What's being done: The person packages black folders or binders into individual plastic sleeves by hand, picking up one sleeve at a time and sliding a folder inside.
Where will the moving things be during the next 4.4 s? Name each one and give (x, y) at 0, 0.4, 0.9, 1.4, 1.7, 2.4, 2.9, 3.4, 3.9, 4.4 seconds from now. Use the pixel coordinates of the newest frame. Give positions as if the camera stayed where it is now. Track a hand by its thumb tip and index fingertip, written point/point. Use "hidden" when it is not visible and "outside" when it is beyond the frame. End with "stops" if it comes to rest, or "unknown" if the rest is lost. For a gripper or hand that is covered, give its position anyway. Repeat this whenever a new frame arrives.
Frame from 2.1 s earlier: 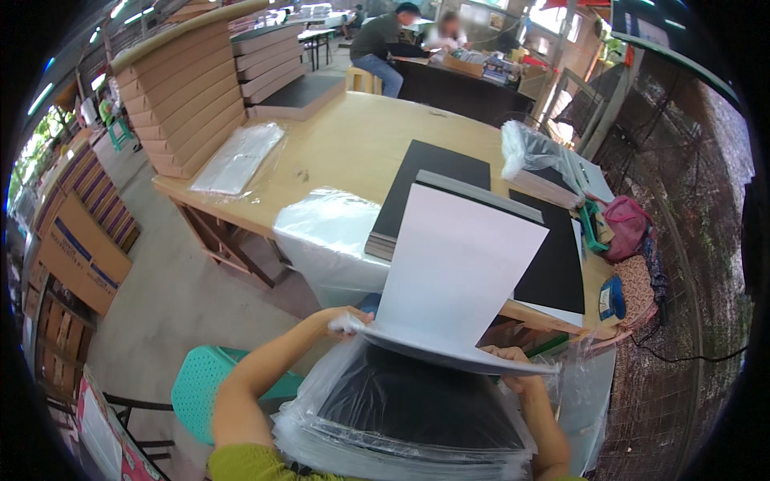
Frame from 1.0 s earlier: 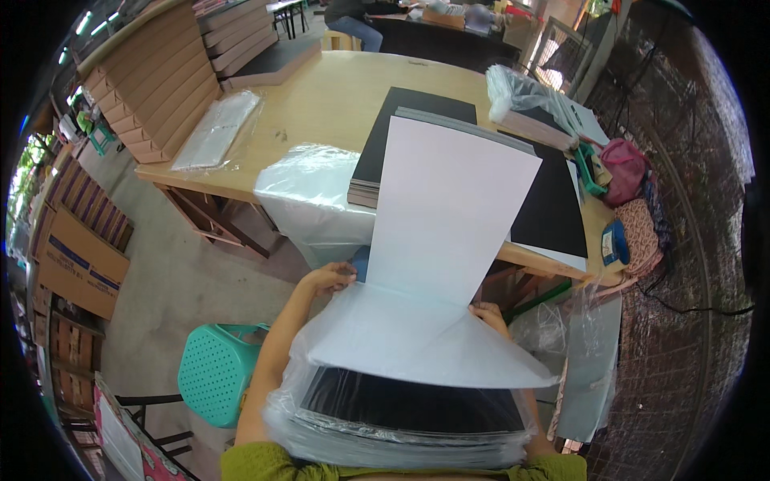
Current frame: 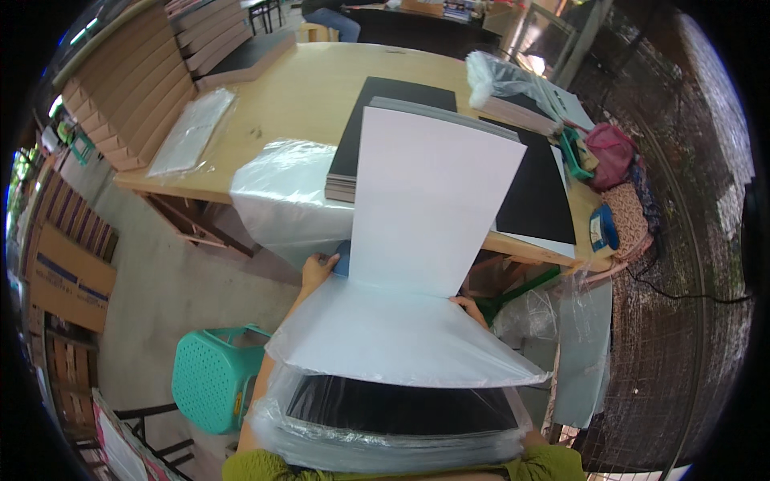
clear plastic sleeve: hidden hidden (263, 203) (222, 186) (235, 183) (237, 178) (204, 198) hidden (363, 159) (450, 91)
left hand: (337, 256)/(327, 259) (359, 279)/(369, 291) (241, 193)/(239, 193) (252, 182)/(240, 170) (263, 170)/(245, 153) (276, 160)/(255, 142) (256, 235)/(283, 239) (299, 196)/(321, 213) (299, 145)/(343, 135) (370, 132)/(376, 110)
right hand: (454, 315)/(453, 301) (478, 298)/(461, 295) (520, 266)/(521, 269) (314, 163)/(308, 154) (278, 168)/(276, 162) (291, 139)/(285, 139) (291, 224)/(299, 231) (492, 240)/(473, 249) (537, 257)/(514, 259) (539, 164)/(535, 147)

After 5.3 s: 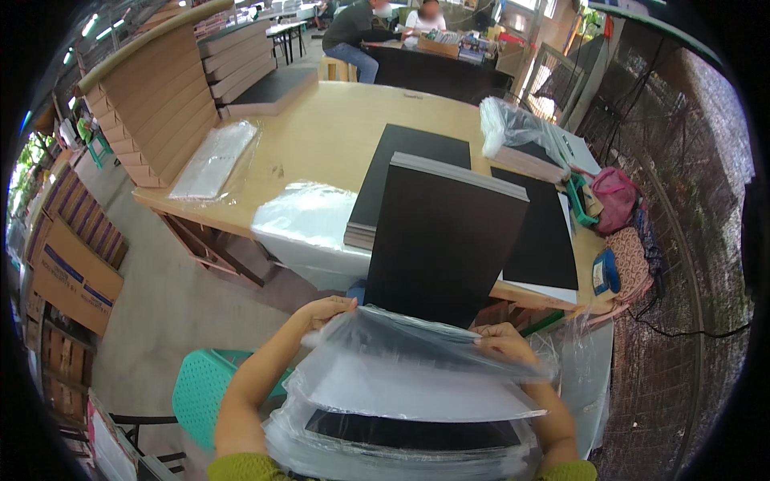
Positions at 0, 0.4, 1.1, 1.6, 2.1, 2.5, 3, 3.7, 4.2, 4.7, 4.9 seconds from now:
black and white folder: (421, 349) (416, 389) (417, 391) (417, 390) (412, 379) stops
clear plastic sleeve: (421, 351) (416, 393) (417, 395) (415, 394) (411, 382) stops
clear plastic sleeve: hidden hidden hidden hidden hidden (311, 233) (297, 247) (315, 245) (312, 249) (318, 245) (331, 237)
left hand: (358, 300)/(354, 310) (361, 311)/(357, 314) (361, 300)/(358, 287) (380, 302)/(384, 300) (292, 277)/(291, 279) (269, 221)/(265, 220) (280, 222)/(269, 207) (306, 223)/(289, 208) (332, 231)/(331, 230) (305, 225)/(293, 219) (332, 215)/(322, 211)
right hand: (478, 343)/(472, 338) (470, 344)/(467, 342) (475, 346)/(471, 340) (486, 336)/(480, 339) (474, 331)/(464, 342) (544, 272)/(544, 282) (302, 219)/(288, 195) (329, 181)/(328, 177) (327, 176)/(327, 174) (323, 174)/(322, 166) (354, 162)/(355, 150)

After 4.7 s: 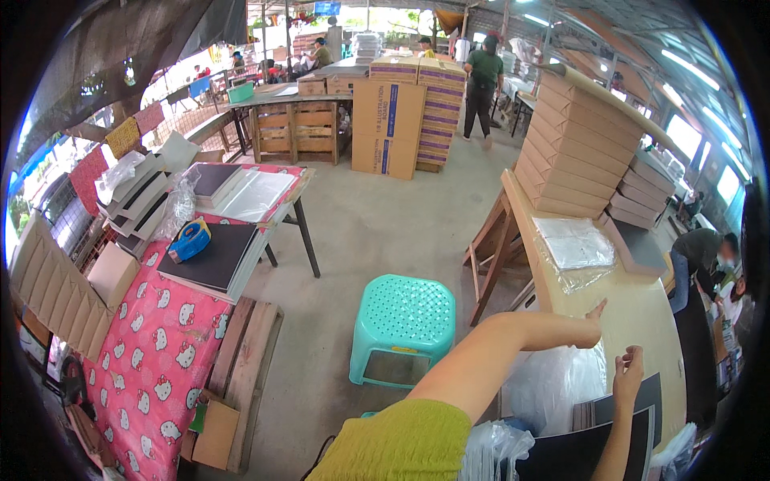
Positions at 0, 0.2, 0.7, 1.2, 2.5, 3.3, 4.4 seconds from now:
black and white folder: (577, 455) (577, 455) (577, 455) (577, 455) (577, 455) outside outside
clear plastic sleeve: (559, 382) (571, 390) (572, 375) (606, 357) (577, 473) (605, 480) outside
left hand: (569, 362)/(568, 347) (589, 382)/(586, 371) (597, 377)/(584, 380) (639, 287)/(635, 318) (615, 384)/(592, 419) (615, 429)/(621, 429) (516, 439)/(502, 436)
right hand: (622, 360)/(627, 357) (635, 377)/(644, 372) (620, 365)/(616, 370) (617, 420)/(587, 418) outside unknown

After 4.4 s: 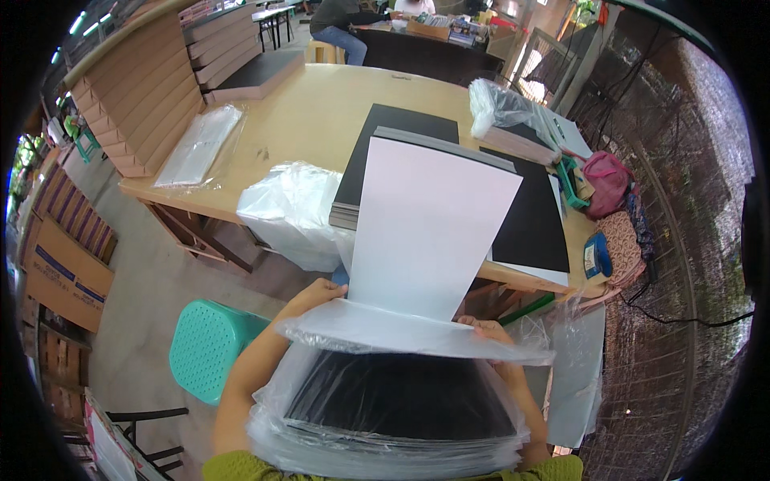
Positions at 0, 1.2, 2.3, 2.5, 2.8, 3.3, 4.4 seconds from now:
black and white folder: (409, 332) (424, 259) (414, 227) (419, 230) (411, 287) (405, 366) (371, 350)
clear plastic sleeve: (409, 334) (420, 265) (407, 229) (414, 224) (397, 286) (404, 369) (369, 354)
left hand: (349, 290)/(342, 303) (331, 284)/(329, 273) (371, 142)/(365, 135) (359, 160)/(354, 159) (320, 276)/(315, 257) (324, 315)/(348, 304) (351, 342)/(350, 310)
right hand: (476, 329)/(465, 333) (449, 325)/(448, 329) (509, 196)/(529, 173) (503, 215)/(551, 167) (500, 308)/(543, 253) (449, 335)/(442, 322) (449, 310)/(450, 300)

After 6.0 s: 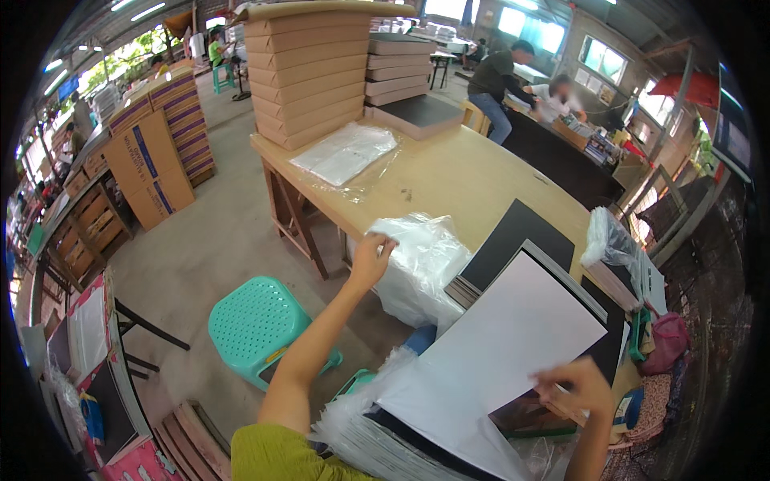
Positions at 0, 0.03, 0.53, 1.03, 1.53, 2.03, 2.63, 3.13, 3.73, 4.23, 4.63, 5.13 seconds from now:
black and white folder: (511, 331) (511, 331) (511, 331) (511, 331) (511, 331) (511, 331) (511, 331) (511, 331) (511, 331) (537, 342) (515, 358) (449, 427)
clear plastic sleeve: (415, 265) (415, 265) (435, 250) (444, 251) (443, 244) (462, 238) (542, 351) (563, 329) (671, 284) (675, 277) (627, 327) (465, 427)
left hand: (394, 244)/(392, 244) (396, 233)/(395, 233) (441, 219)/(426, 219) (424, 227)/(406, 223) (435, 229)/(427, 205) (448, 247)/(446, 270) (414, 362)/(430, 365) (421, 243)/(443, 275) (478, 295)/(472, 290) (498, 280)/(489, 290) (450, 309)/(455, 309) (414, 348)/(406, 354)
right hand: (539, 396)/(535, 380) (536, 379)/(531, 362) (469, 234)/(472, 222) (437, 228)/(439, 226) (450, 225)/(447, 221) (452, 229)/(449, 223) (593, 375)/(568, 389) (556, 400)/(548, 402) (576, 375)/(578, 386) (595, 355)/(593, 361) (557, 382)/(549, 378) (489, 423)/(489, 421)

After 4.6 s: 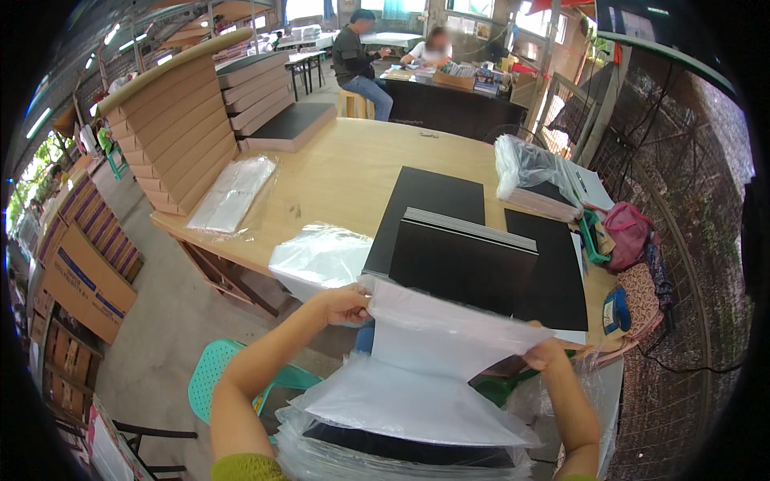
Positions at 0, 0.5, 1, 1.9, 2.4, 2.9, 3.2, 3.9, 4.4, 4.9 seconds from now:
black and white folder: (439, 337) (422, 417) (412, 432) (404, 429) (377, 425) stops
clear plastic sleeve: (448, 325) (411, 422) (403, 439) (400, 432) (375, 427) stops
black and white folder: (460, 267) (460, 267) (460, 267) (460, 267) (438, 315) (435, 293) stops
clear plastic sleeve: hidden hidden hidden hidden hidden hidden (324, 276) (320, 278) (317, 281) (325, 314)
left hand: (376, 304)/(380, 302) (370, 348)/(366, 357) (361, 339)/(365, 348) (371, 346)/(365, 353) (373, 328)/(370, 316) (368, 328)/(365, 326) (282, 263)/(280, 263) (306, 262)/(294, 254) (299, 231)/(304, 251) (302, 310)/(305, 319)
right hand: (518, 331)/(508, 330) (477, 389)/(477, 386) (477, 388)/(473, 389) (474, 384)/(474, 385) (478, 364)/(487, 345) (491, 386)/(499, 370) (469, 338)/(471, 319) (319, 248)/(316, 246) (320, 247)/(320, 242) (347, 312)/(338, 330)

